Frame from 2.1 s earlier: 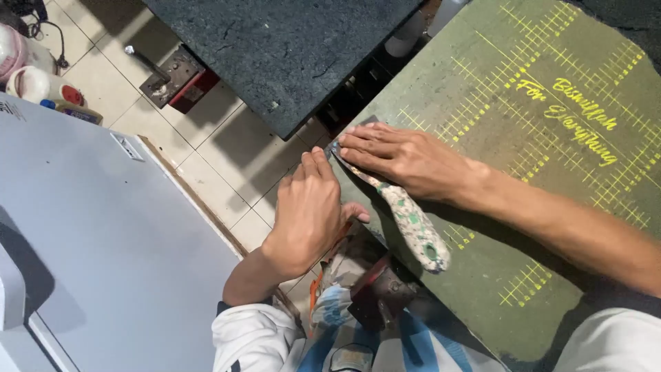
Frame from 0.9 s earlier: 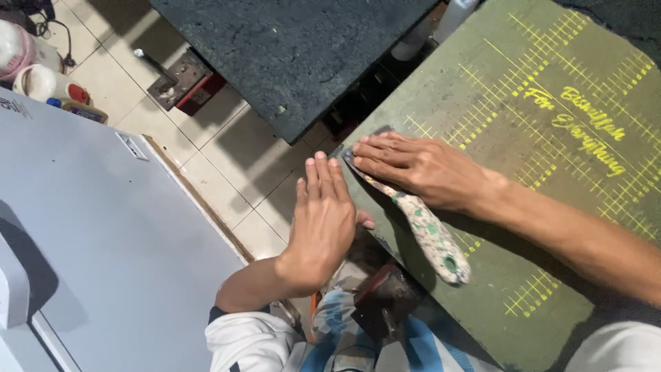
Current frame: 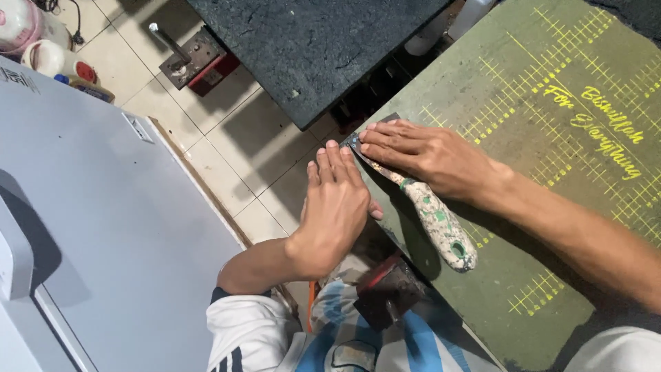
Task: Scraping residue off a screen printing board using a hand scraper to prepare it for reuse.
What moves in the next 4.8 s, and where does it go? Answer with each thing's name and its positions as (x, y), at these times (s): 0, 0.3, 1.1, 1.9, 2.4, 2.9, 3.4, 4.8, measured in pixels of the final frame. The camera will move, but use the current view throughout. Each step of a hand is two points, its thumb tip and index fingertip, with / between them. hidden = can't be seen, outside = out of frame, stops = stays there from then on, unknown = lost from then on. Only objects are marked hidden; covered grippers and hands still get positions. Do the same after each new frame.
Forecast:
hand scraper with paint-speckled white and green handle: (421, 197) (421, 198) (426, 202) (415, 198) (411, 193) (425, 208) (416, 203) (658, 201)
left hand: (378, 216)/(343, 153) (378, 216)/(344, 152) (377, 215)/(343, 152) (378, 212)/(343, 153) (375, 212)/(344, 163) (378, 213)/(344, 167) (379, 211)/(345, 162) (423, 214)/(428, 151)
right hand: (387, 164)/(360, 150) (388, 161)/(361, 150) (390, 169)/(364, 155) (384, 164)/(358, 149) (379, 161)/(356, 146) (389, 175)/(360, 165) (381, 167)/(356, 160) (500, 114)/(508, 97)

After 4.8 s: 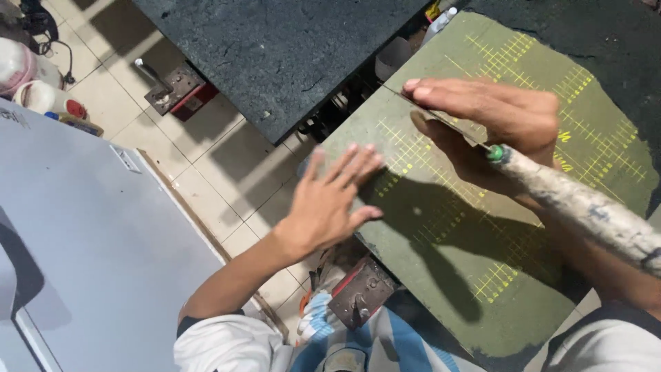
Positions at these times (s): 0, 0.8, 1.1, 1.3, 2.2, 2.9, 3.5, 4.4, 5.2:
hand scraper with paint-speckled white and green handle: (527, 173) (446, 200) (443, 202) (444, 199) (454, 201) (455, 211) (461, 209) (473, 206) (476, 210)
left hand: (385, 214)/(385, 158) (386, 193)/(351, 148) (385, 196)/(354, 153) (391, 192)/(369, 170) (400, 187)/(388, 154) (397, 187)/(376, 172) (382, 188)/(373, 181) (347, 206)/(356, 196) (375, 179)/(371, 184)
right hand: (414, 116)/(415, 102) (431, 172)/(403, 154) (425, 174)/(399, 156) (423, 173)/(402, 152) (434, 173)/(411, 156) (435, 181)/(403, 169) (440, 180)/(408, 167) (447, 180)/(419, 165) (448, 182)/(419, 167)

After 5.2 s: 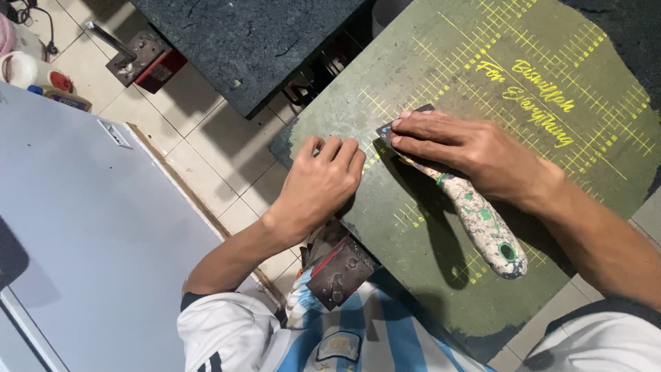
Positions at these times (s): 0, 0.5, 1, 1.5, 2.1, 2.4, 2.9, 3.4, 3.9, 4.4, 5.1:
hand scraper with paint-speckled white and green handle: (458, 189) (476, 199) (488, 292) (476, 296) (479, 296) (478, 295) (470, 290) (445, 227) (450, 159) (388, 198) (396, 200)
left hand: (352, 155)/(349, 160) (359, 200)/(351, 195) (394, 249)/(397, 202) (400, 275)/(406, 210) (401, 277)/(401, 209) (400, 277)/(400, 210) (397, 274)/(406, 211) (381, 139)/(375, 145) (358, 83)/(338, 85) (322, 138)/(323, 136) (325, 125)/(329, 127)
right hand: (430, 158)/(397, 142) (445, 172)/(403, 155) (462, 259)/(416, 224) (444, 253)/(422, 239) (442, 253)/(421, 237) (441, 256)/(419, 237) (434, 250)/(415, 231) (415, 176)/(393, 175) (414, 126)/(405, 102) (357, 163)/(339, 154) (362, 160)/(346, 153)

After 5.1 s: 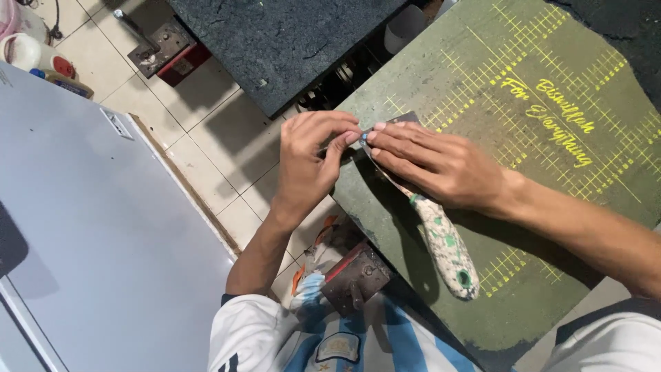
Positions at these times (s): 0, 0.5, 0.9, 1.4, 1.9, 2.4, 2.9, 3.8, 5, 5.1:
hand scraper with paint-speckled white and green handle: (427, 210) (465, 214) (545, 120) (565, 98) (653, 50) (580, 65) (542, 56) (528, 55) (542, 53) (539, 55)
left hand: (358, 131)/(362, 133) (387, 103)/(388, 104) outside unknown
right hand: (395, 167)/(377, 160) (432, 165)/(412, 153) (516, 87)/(515, 57) (546, 73)/(549, 42) (632, 3)/outside (559, 41)/(574, 11) (578, 36)/(558, 11) (581, 30)/(557, 19) (566, 19)/(562, 22) (569, 20)/(561, 22)

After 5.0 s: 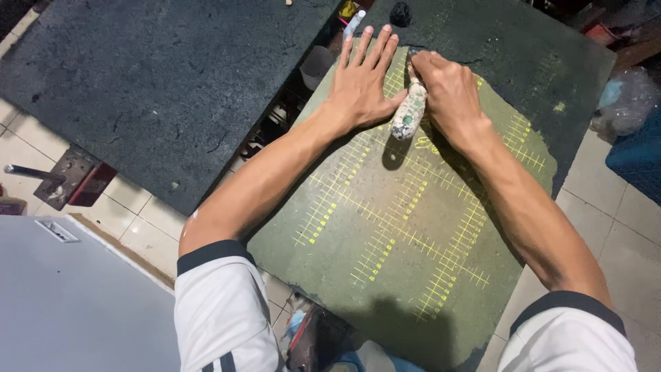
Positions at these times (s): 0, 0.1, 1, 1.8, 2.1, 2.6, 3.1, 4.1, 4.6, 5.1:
right hand: (420, 68)/(418, 70) (423, 68)/(418, 70) (443, 67)/(423, 66) (432, 65)/(422, 67) (423, 64)/(416, 64) (424, 69)/(413, 68) (414, 64)/(408, 62) (420, 63)/(409, 62) (417, 63)/(405, 56) (421, 64)/(406, 61)

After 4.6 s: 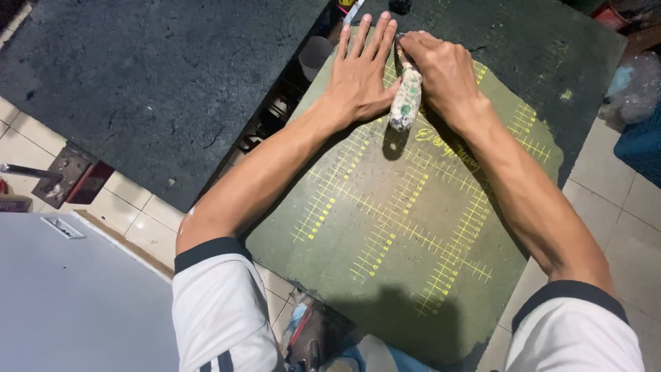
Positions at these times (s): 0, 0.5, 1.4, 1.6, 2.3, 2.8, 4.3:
left hand: (405, 75)/(392, 22) (405, 77)/(391, 22) (405, 77)/(388, 24) (407, 77)/(388, 23) (408, 77)/(389, 33) (391, 71)/(384, 37) (374, 72)/(385, 36)
right hand: (416, 53)/(404, 46) (420, 55)/(405, 51) (422, 53)/(406, 53) (416, 54)/(405, 49) (433, 52)/(411, 46) (418, 54)/(405, 55) (419, 50)/(404, 44)

